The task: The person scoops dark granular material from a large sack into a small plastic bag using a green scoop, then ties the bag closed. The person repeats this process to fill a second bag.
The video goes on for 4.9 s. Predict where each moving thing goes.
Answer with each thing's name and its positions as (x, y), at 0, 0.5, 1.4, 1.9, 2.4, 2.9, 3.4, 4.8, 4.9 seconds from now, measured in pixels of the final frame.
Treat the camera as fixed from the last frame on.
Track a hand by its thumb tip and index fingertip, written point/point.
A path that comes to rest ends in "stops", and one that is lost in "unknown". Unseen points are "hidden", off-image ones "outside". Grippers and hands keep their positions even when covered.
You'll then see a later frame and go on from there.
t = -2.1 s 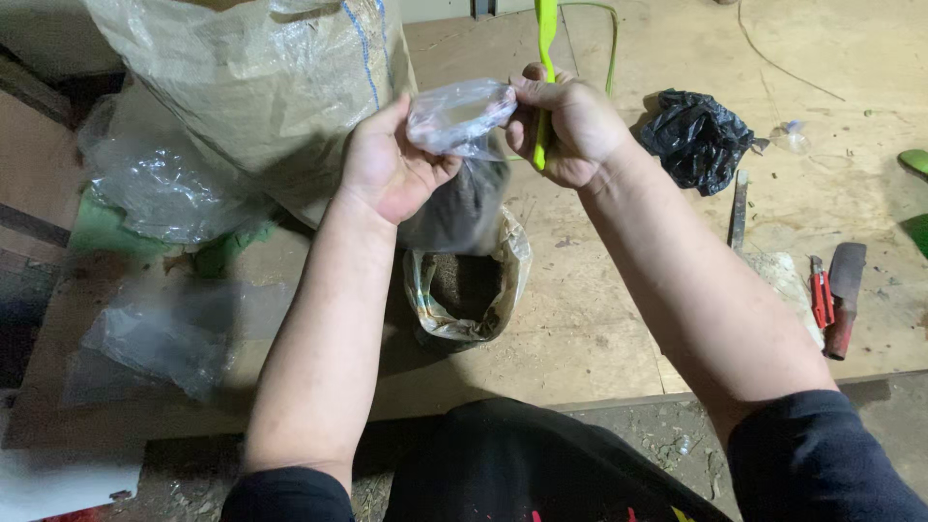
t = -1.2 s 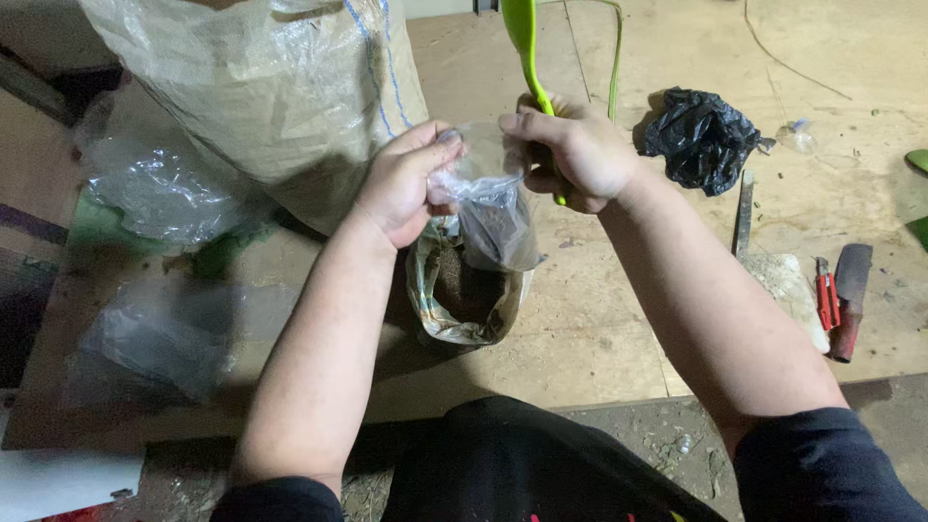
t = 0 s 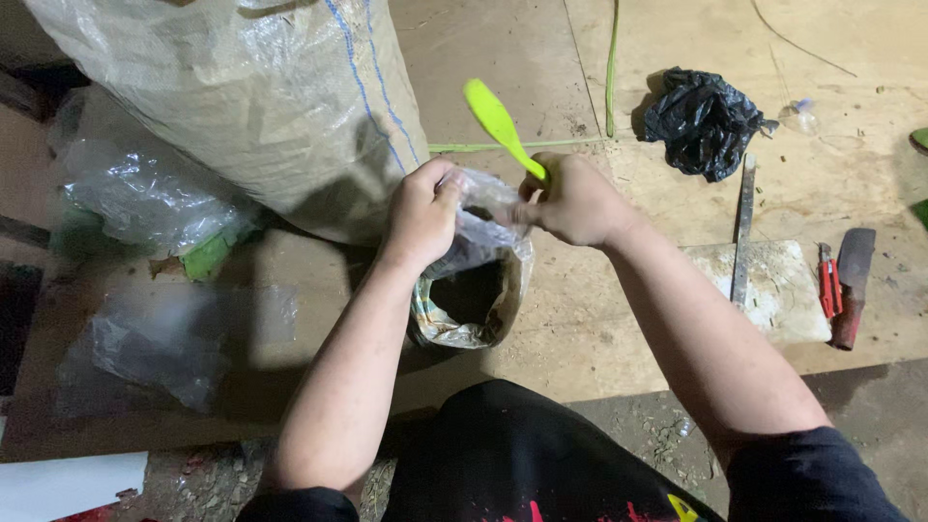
green plastic scoop: (510, 141) (506, 243) hidden hidden (473, 315) (496, 315) (546, 255) (491, 280) (486, 287)
small clear plastic bag of soil: (478, 222) (448, 255) (426, 268) (431, 252) (429, 247) (429, 239) (453, 267) (443, 271) (442, 272)
left hand: (460, 170)/(462, 169) (422, 209)/(431, 220) (386, 239)/(396, 246) (389, 228)/(399, 236) (382, 219)/(393, 224) (372, 202)/(381, 204) (422, 237)/(428, 242) (414, 244)/(422, 255) (412, 244)/(420, 255)
right hand: (513, 214)/(529, 193) (515, 247)/(529, 245) (489, 293)/(493, 292) (457, 283)/(451, 283) (490, 313)/(483, 319) (515, 312)/(520, 322) (576, 260)/(575, 267) (509, 312)/(519, 285) (504, 316)/(507, 292)

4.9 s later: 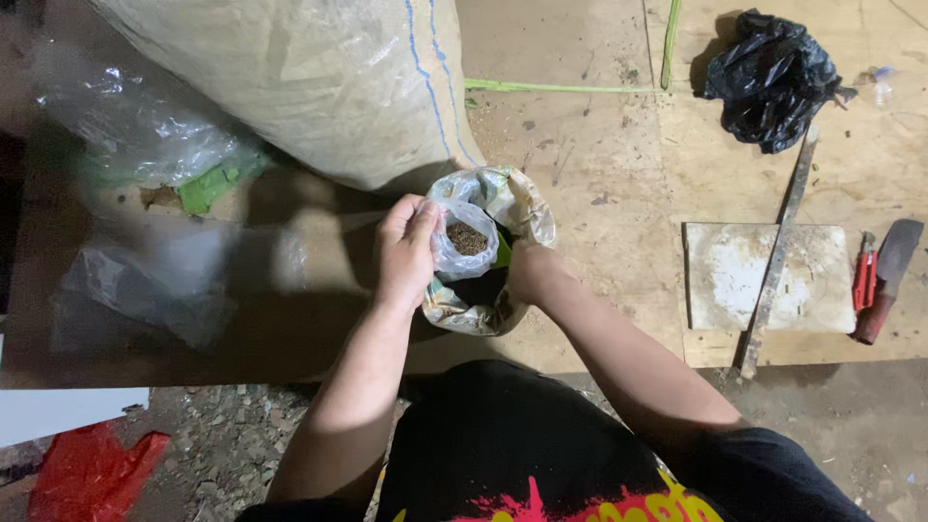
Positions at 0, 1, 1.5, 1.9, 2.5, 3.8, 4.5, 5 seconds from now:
green plastic scoop: (503, 252) hidden hidden hidden (502, 292) (582, 267) (545, 228) (526, 214)
small clear plastic bag of soil: (464, 241) (492, 220) (490, 226) (487, 229) (474, 219) (486, 234) (501, 247) (497, 238)
left hand: (433, 204)/(441, 218) (450, 190)/(459, 199) (446, 202)/(455, 210) (445, 203)/(454, 214) (432, 184)/(439, 194) (462, 196)/(463, 204) (485, 210)/(483, 208) (473, 213)/(476, 205)
right hand: (520, 286)/(525, 260) (533, 284)/(536, 278) (521, 283)/(526, 281) (515, 288)/(524, 284) (518, 300)/(525, 299) (606, 271)/(600, 270) (566, 224)/(591, 269) (544, 232)/(564, 248)

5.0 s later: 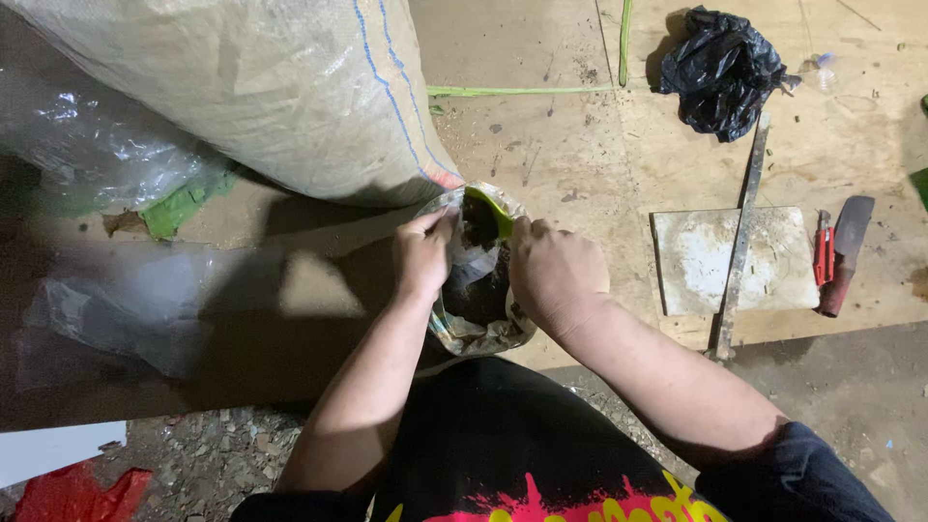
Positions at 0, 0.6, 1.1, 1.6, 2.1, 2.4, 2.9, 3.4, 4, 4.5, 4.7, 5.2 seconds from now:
green plastic scoop: (499, 218) (517, 187) (504, 187) (508, 185) (499, 280) (511, 259) (526, 233) (517, 258) (503, 298) (501, 286) (506, 284) (554, 218)
small clear plastic bag of soil: (474, 242) (474, 240) (480, 253) (475, 244) (451, 245) (448, 247) (461, 245) (461, 242) (453, 226) (443, 231) (444, 236) (463, 238)
left hand: (449, 219)/(451, 211) (451, 211)/(458, 207) (463, 232)/(465, 226) (455, 210)/(460, 215) (419, 206)/(429, 212) (416, 218)/(426, 224) (416, 221)/(425, 224) (426, 217)/(435, 221) (415, 186)/(423, 192) (397, 196)/(402, 199) (402, 198)/(405, 201) (438, 205)/(442, 206)
right hand: (518, 235)/(539, 248) (519, 238)/(534, 235) (496, 237)/(501, 222) (521, 225)/(513, 217) (524, 287)/(526, 278) (491, 274)/(497, 250) (521, 266)/(525, 264) (515, 288)/(517, 288) (509, 302)/(514, 304) (515, 293)/(510, 283) (527, 289)/(517, 277) (585, 222)/(567, 209)

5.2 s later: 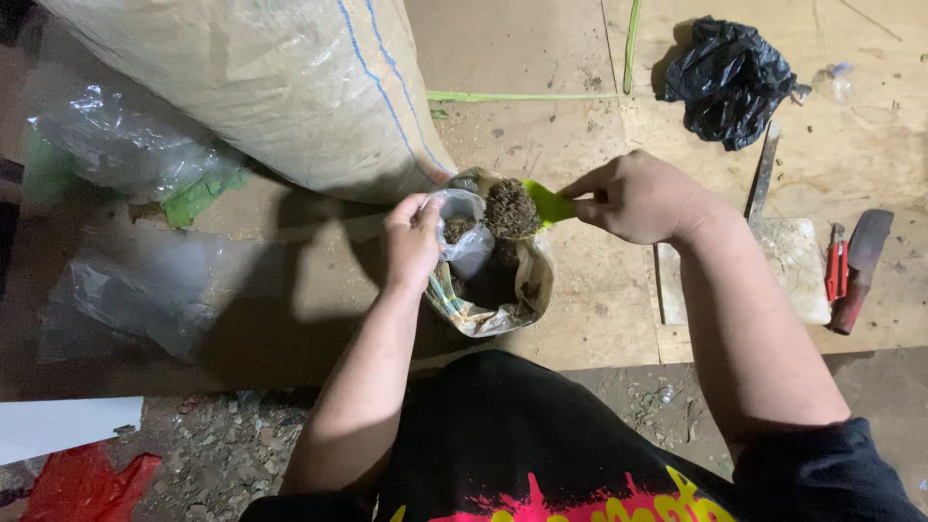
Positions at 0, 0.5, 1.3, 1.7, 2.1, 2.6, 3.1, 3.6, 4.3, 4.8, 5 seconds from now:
green plastic scoop: (545, 207) (498, 193) (510, 160) (494, 160) (494, 176) (509, 153) (535, 281) (499, 283) (466, 285) (480, 282) (493, 283)
small clear plastic bag of soil: (463, 232) (467, 234) (472, 226) (477, 234) (482, 234) (484, 236) (476, 227) (481, 217) (474, 225) stops
left hand: (438, 200)/(443, 201) (431, 199)/(432, 191) (446, 200)/(452, 198) (456, 201)/(459, 198) (454, 201)/(454, 199) (470, 212)/(466, 205) (447, 178)/(452, 185) (454, 185)/(455, 193) (447, 198)/(451, 208) (441, 194)/(446, 202) (435, 194)/(441, 203)
right hand: (574, 210)/(559, 199) (521, 196)/(541, 214) (501, 210)/(529, 204) (504, 207)/(516, 193) (513, 222)/(524, 204) (501, 212)/(523, 208) (567, 282)/(588, 306) (483, 277)/(488, 282) (481, 294)/(487, 298) (490, 288)/(494, 290) (508, 290)/(507, 288)

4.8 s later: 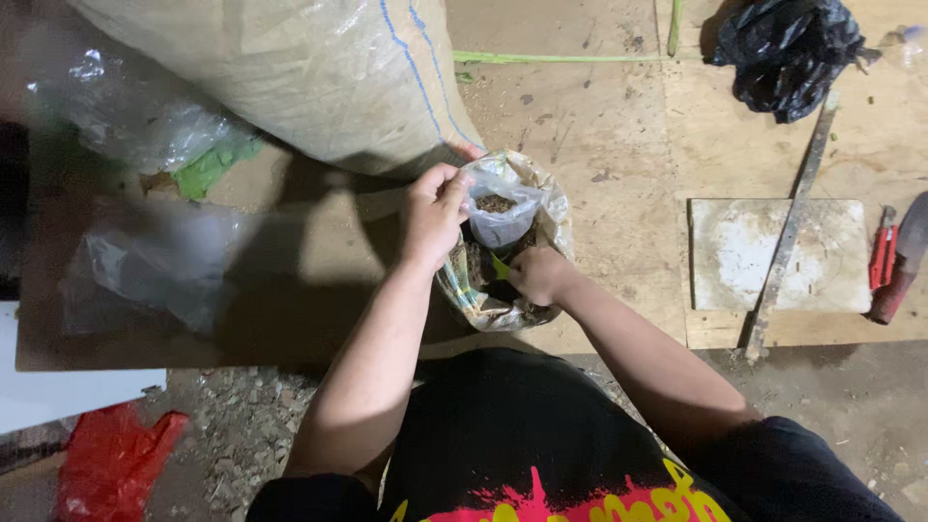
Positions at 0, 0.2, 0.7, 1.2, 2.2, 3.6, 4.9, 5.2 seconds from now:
green plastic scoop: (500, 268) (514, 271) (573, 244) (547, 194) (538, 154) (560, 267) (497, 281) (519, 277)
small clear plastic bag of soil: (499, 207) (495, 208) (490, 213) (500, 225) (506, 218) (491, 237) (499, 229) (496, 222)
left hand: (466, 177)/(471, 186) (459, 176)/(464, 186) (461, 177)/(466, 187) (473, 179)/(476, 189) (484, 185)/(484, 189) (485, 195)/(487, 194) (484, 192)/(494, 198) (474, 185)/(481, 188)
right hand: (510, 275)/(514, 276) (530, 280)/(529, 276) (601, 254)/(601, 260) (569, 199)/(577, 212) (530, 213)/(553, 209) (594, 280)/(607, 296) (500, 284)/(516, 287) (526, 280)/(538, 285)

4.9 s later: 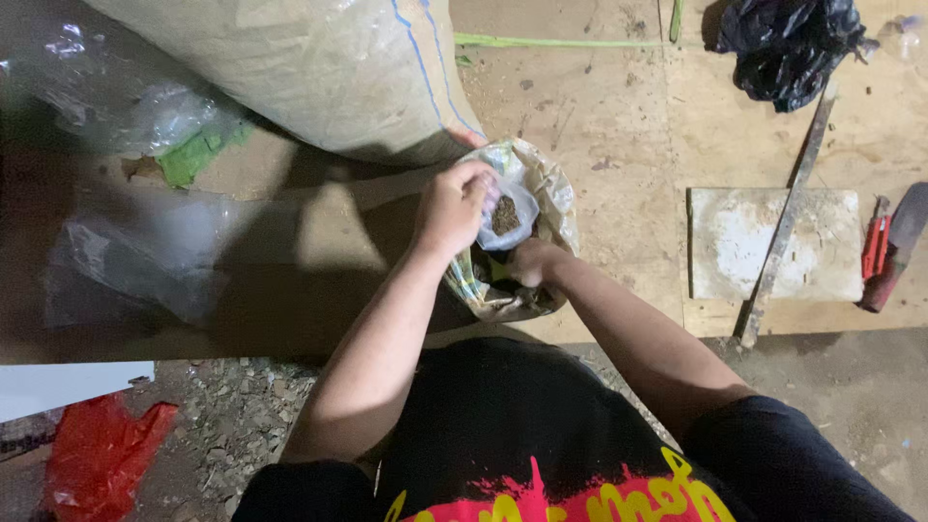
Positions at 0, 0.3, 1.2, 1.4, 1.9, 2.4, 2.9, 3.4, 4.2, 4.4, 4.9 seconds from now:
green plastic scoop: (497, 270) (521, 265) (565, 207) (560, 197) (535, 189) (569, 259) (514, 262) (480, 264) (549, 262) (568, 229) (539, 190)
left hand: (488, 178)/(498, 185) (478, 171)/(485, 174) (489, 177)/(495, 171) (491, 171)/(490, 163) (486, 165)/(483, 157) (482, 163)/(483, 156) (480, 170)/(484, 164) (482, 171)/(488, 166) (472, 166)/(482, 162) stops
right hand: (501, 273)/(517, 276) (528, 268)/(539, 274) (606, 217)/(602, 212) (580, 203)/(591, 210) (564, 216)/(585, 223) (613, 271)/(621, 285) (500, 268)/(500, 269) (498, 272)/(502, 272) (575, 265)/(578, 279) (608, 246)/(593, 243) (574, 216)/(579, 217)

